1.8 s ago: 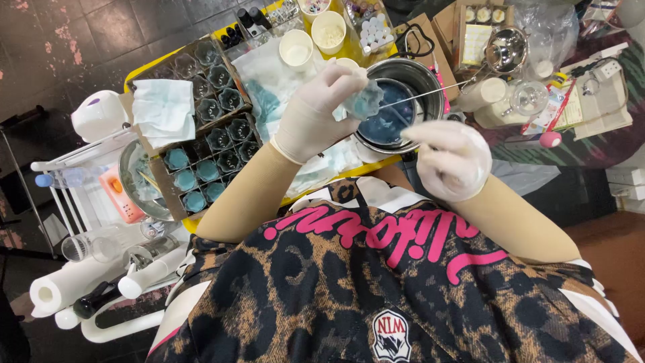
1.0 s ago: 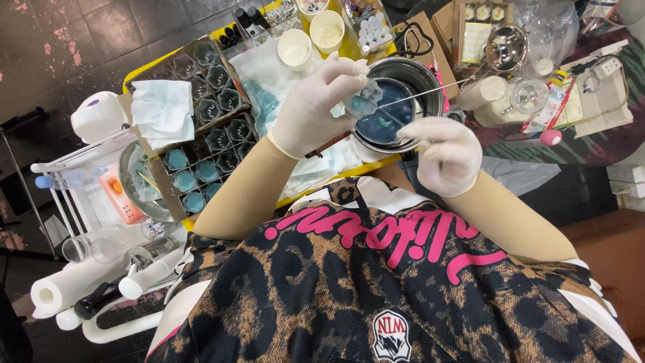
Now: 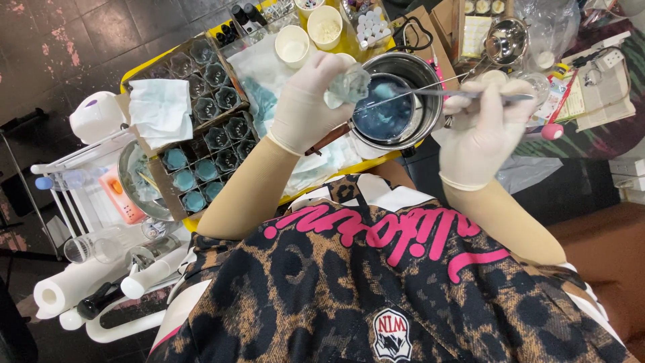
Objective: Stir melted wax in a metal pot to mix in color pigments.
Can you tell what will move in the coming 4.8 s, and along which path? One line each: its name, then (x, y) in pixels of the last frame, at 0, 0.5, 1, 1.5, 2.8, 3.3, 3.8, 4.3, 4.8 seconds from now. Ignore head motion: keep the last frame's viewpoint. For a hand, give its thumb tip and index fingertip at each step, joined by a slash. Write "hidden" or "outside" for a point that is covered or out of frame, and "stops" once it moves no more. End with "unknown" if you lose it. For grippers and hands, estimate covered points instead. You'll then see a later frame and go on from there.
small faceted glass with blue wax residue: (350, 85) (332, 89) (335, 91) (353, 95) (356, 104) (356, 103) (355, 101) (347, 99) (342, 98)
slim metal spatula: (459, 94) (469, 110) (463, 107) (456, 84) (386, 140) (383, 144) (390, 135) (357, 152) (364, 142)
left hand: (351, 103)/(349, 68) (337, 106)/(325, 74) (339, 109)/(329, 78) (352, 110)/(354, 81) (348, 126)/(354, 91) (352, 119)/(352, 88) (350, 117)/(347, 87) (353, 118)/(337, 81) (355, 118)/(332, 81)
right hand: (492, 84)/(503, 93) (493, 108)/(501, 102) (494, 103)/(503, 99) (487, 77)/(503, 73) (387, 161)/(394, 165) (382, 167)/(396, 173) (393, 155)/(404, 162) (356, 181)/(370, 184) (361, 172)/(368, 167)

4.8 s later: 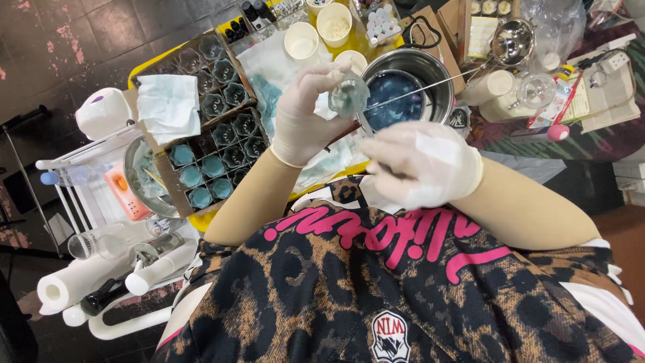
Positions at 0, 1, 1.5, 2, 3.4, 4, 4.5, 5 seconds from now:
small faceted glass with blue wax residue: (349, 96) (348, 97) (349, 98) (353, 97) (351, 92) (353, 97) (357, 95) (358, 105)
slim metal spatula: (371, 141) (356, 140) (399, 125) (414, 117) (430, 93) (415, 102) (429, 101) (408, 101)
left hand: (361, 116)/(338, 79) (348, 111)/(338, 81) (347, 111)/(342, 83) (350, 116)/(349, 83) (348, 104)/(349, 77) (339, 115)/(353, 84) (342, 108)/(358, 83) (349, 123)/(362, 92)
right hand: (367, 171)/(374, 166) (368, 185)/(363, 173) (415, 132)/(428, 152) (423, 123)/(438, 135) (467, 85)/(486, 89) (428, 109)/(447, 108) (460, 102)/(484, 99) (420, 88)/(438, 90)

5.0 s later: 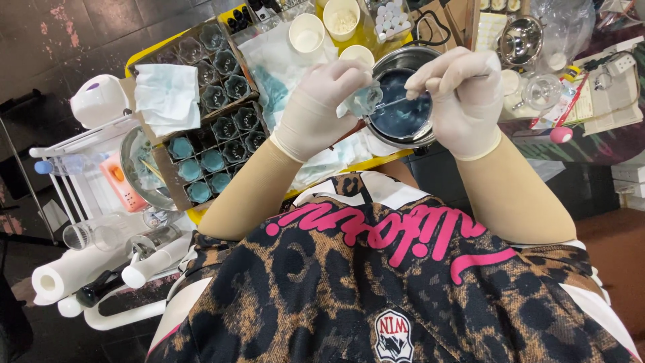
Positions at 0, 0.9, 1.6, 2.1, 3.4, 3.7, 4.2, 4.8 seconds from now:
small faceted glass with blue wax residue: (363, 99) (360, 102) (351, 87) (316, 113) (362, 128) stops
slim metal spatula: (415, 96) (409, 98) (488, 92) (504, 100) (459, 70) (460, 68) (461, 67) (481, 70)
left hand: (354, 117)/(368, 85) (346, 112)/(365, 89) (351, 105)/(348, 69) (321, 125)/(311, 99) (422, 101)/(424, 94) (421, 102)/(419, 96) (422, 106)/(419, 99) (414, 119)/(414, 107)
right hand: (428, 83)/(447, 86) (417, 92)/(434, 99) (532, 84)/(541, 82) (533, 89)/(546, 91) (463, 57)/(471, 55) (466, 52)/(475, 53) (473, 50)/(480, 53) (496, 54)/(508, 56)

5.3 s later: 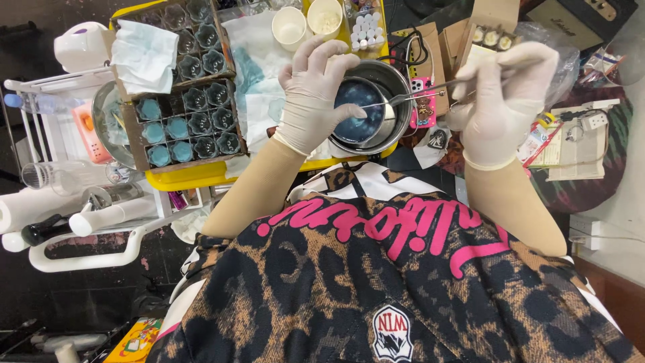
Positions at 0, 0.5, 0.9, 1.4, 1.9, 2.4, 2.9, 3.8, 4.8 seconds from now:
small faceted glass with blue wax residue: (277, 110) (277, 110) (277, 110) (277, 110) (277, 110) (277, 110) (277, 110) (272, 92) (328, 137)
slim metal spatula: (456, 82) (480, 87) (478, 89) (464, 87) (462, 94) (474, 102) (493, 115) (496, 101) (415, 81)
left hand: (363, 120)/(356, 64) (359, 126)/(353, 62) (363, 118)/(356, 59) (345, 114)/(346, 49) (274, 87)/(302, 62) (241, 91)/(247, 75) (310, 139)/(279, 79) (313, 111)/(267, 38) (336, 171)/(342, 56)
right hand: (487, 57)/(505, 63) (510, 76)/(521, 74) (505, 77)/(514, 77) (496, 74)/(501, 72) (495, 91)/(483, 93) (514, 94)/(500, 96) (528, 107)/(512, 111) (541, 107)/(530, 99) (445, 75)/(435, 70)

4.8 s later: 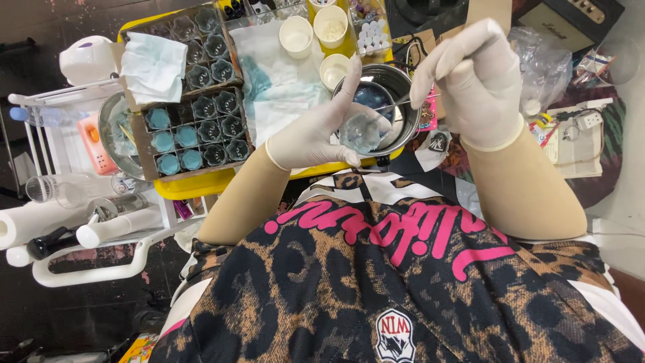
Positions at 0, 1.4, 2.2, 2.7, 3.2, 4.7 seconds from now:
small faceted glass with blue wax residue: (360, 132) (355, 124) (354, 119) (356, 120) (355, 119) (351, 115)
slim metal spatula: (433, 81) (424, 140) (416, 136) (448, 129) (436, 126) (408, 120)
left hand: (357, 168)/(358, 60) (365, 159)/(347, 54) (357, 137)/(339, 51) (351, 137)/(350, 57) (356, 139)/(351, 58) (352, 133)/(347, 56)
right hand: (464, 74)/(452, 71) (423, 144)/(423, 149) (436, 145)/(431, 147) (474, 130)/(467, 125) (461, 140)/(454, 133) (424, 128)/(423, 132)

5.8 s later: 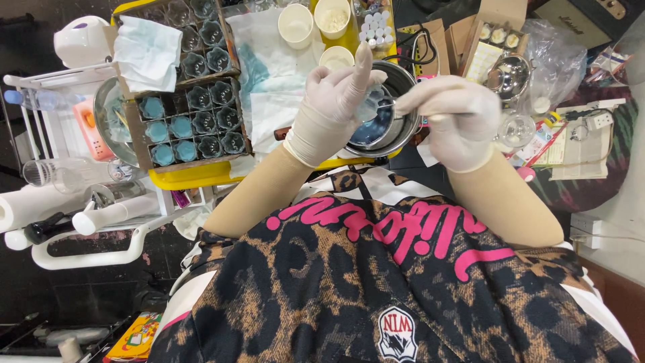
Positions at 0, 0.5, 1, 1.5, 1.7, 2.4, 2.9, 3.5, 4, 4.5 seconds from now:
slim metal spatula: (418, 105) (445, 102) (463, 110) (451, 114) (451, 93) (462, 95) (457, 97) (462, 97) (465, 97) (437, 89)
left hand: (357, 112)/(368, 43) (361, 108)/(360, 45) (371, 102)/(348, 37) (375, 103)/(345, 47) (376, 102)/(350, 50) (378, 104)/(352, 55) (378, 109)/(365, 58) (380, 108)/(363, 58) (374, 106)/(363, 56) (381, 104)/(358, 49)
right hand: (425, 112)/(424, 111) (470, 117)/(465, 101) (494, 119)/(490, 111) (485, 121)/(476, 109) (489, 97)/(480, 87) (512, 99)/(498, 89) (494, 107)/(485, 93) (504, 99)/(491, 91) (515, 95)/(494, 90) (477, 80)/(463, 80)

